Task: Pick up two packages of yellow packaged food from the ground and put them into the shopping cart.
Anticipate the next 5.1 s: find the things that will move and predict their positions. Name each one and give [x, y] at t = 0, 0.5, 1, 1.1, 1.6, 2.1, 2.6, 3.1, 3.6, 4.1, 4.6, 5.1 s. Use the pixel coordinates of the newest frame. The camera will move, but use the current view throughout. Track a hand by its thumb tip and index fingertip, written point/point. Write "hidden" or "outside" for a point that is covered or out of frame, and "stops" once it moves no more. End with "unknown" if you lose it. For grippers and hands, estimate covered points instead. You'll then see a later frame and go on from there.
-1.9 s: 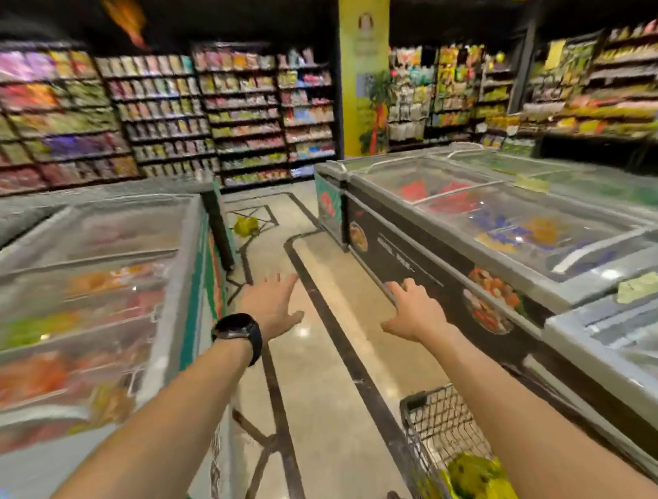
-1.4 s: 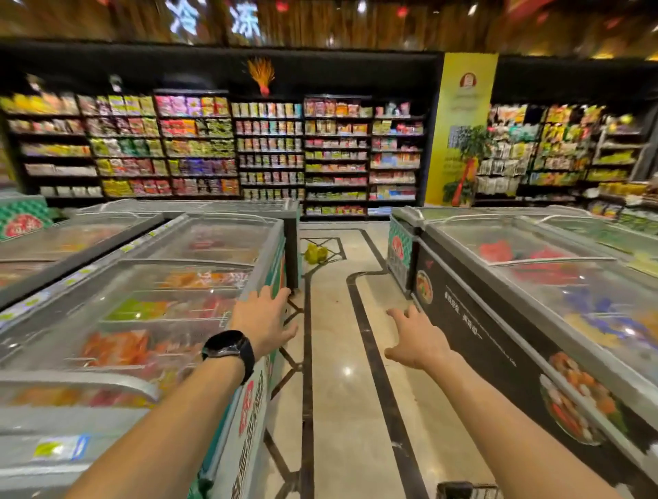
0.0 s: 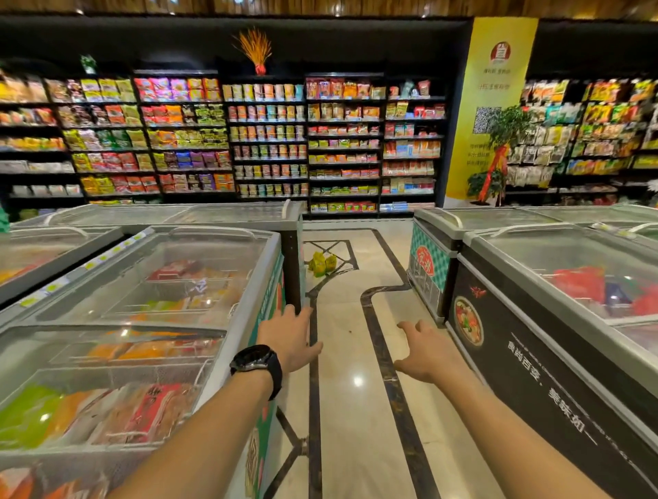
yellow and green soybean paste pouch: hidden hidden hidden hidden [319, 268] [319, 268] [319, 268] [319, 268] [319, 268] [318, 270] [328, 245] [338, 208]
yellow and green soybean paste pouch: hidden hidden [331, 263] [331, 263] [331, 263] [331, 263] [331, 263] [331, 263] [330, 263] [331, 263] [339, 245] [351, 211]
left hand: [325, 340]/[311, 306] [329, 265]/[319, 250] [336, 231]/[328, 222] [336, 228]/[329, 220] [331, 216]/[325, 211] [332, 213]/[328, 211] [330, 210]/[325, 211] [324, 230]/[318, 235] [320, 266]/[315, 265] [320, 269]/[316, 268] [329, 239]/[329, 245] [339, 201]/[338, 209]
right hand: [392, 363]/[399, 324] [370, 272]/[373, 252] [362, 234]/[366, 224] [363, 231]/[366, 223] [350, 221]/[352, 215] [347, 212]/[350, 209] [342, 213]/[343, 211] [335, 232]/[336, 231] [332, 261]/[330, 260] [329, 260]/[328, 261] [338, 240]/[338, 245] [350, 208]/[349, 210]

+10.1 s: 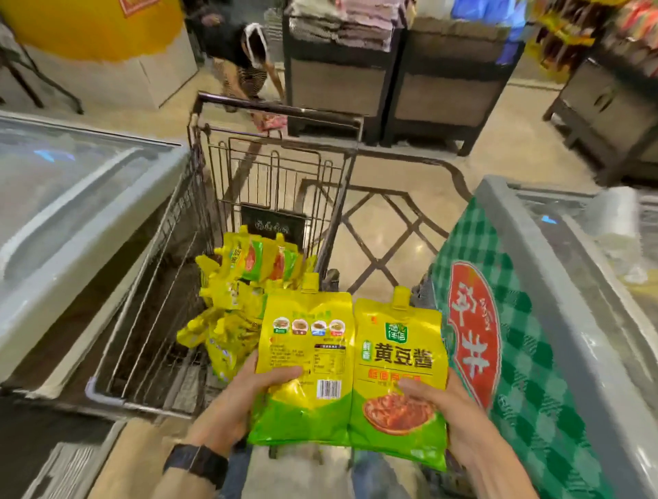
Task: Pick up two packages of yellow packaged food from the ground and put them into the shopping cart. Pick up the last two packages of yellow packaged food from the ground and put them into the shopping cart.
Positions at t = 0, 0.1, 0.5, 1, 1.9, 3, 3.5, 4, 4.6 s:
yellow and green soybean paste pouch: [303, 367] [306, 325] [242, 265] [256, 269] [258, 250] hidden hidden hidden hidden
yellow and green soybean paste pouch: [399, 379] [392, 324] [314, 200] [280, 241] [286, 218] hidden hidden hidden hidden
left hand: [307, 384]/[297, 350] [308, 341]/[288, 321] [248, 286]/[223, 279] [265, 278]/[233, 281] [175, 280]/[122, 303] unknown
right hand: [392, 402]/[407, 362] [391, 346]/[398, 315] [314, 224]/[315, 209] [285, 258]/[287, 241] [170, 245]/[121, 228] unknown

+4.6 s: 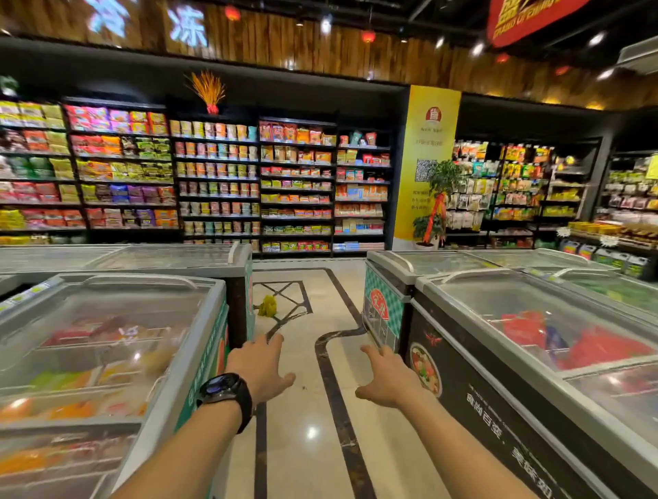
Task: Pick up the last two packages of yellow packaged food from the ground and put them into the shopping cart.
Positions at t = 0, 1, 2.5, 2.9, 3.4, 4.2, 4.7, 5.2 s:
yellow and green soybean paste pouch: hidden [265, 304] [265, 304] [265, 304] [265, 304] [283, 260] [289, 232] [312, 230]
yellow and green soybean paste pouch: hidden [270, 308] [270, 308] [270, 308] [270, 309] [296, 265] [304, 240] [320, 239]
left hand: [299, 369]/[283, 335] [297, 275]/[288, 266] [278, 254]/[270, 254] [267, 282]/[262, 283] [267, 303]/[262, 304] [283, 255]/[283, 263] [288, 228]/[291, 234] [310, 224]/[316, 232]
right hand: [356, 388]/[363, 342] [327, 281]/[330, 270] [294, 254]/[294, 253] [282, 281]/[278, 280] [272, 305]/[270, 304] [295, 258]/[294, 267] [301, 233]/[304, 242] [314, 232]/[322, 240]

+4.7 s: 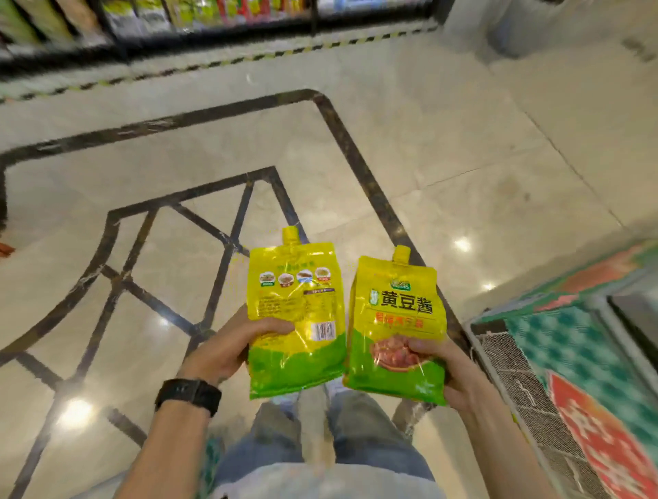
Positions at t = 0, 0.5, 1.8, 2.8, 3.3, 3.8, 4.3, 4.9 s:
yellow and green soybean paste pouch: [296, 319] [586, 495] hidden hidden hidden hidden hidden hidden
yellow and green soybean paste pouch: [397, 329] outside hidden hidden hidden hidden hidden hidden
left hand: [294, 345]/[306, 307] outside/[585, 451] unknown
right hand: [406, 360]/[388, 328] outside unknown

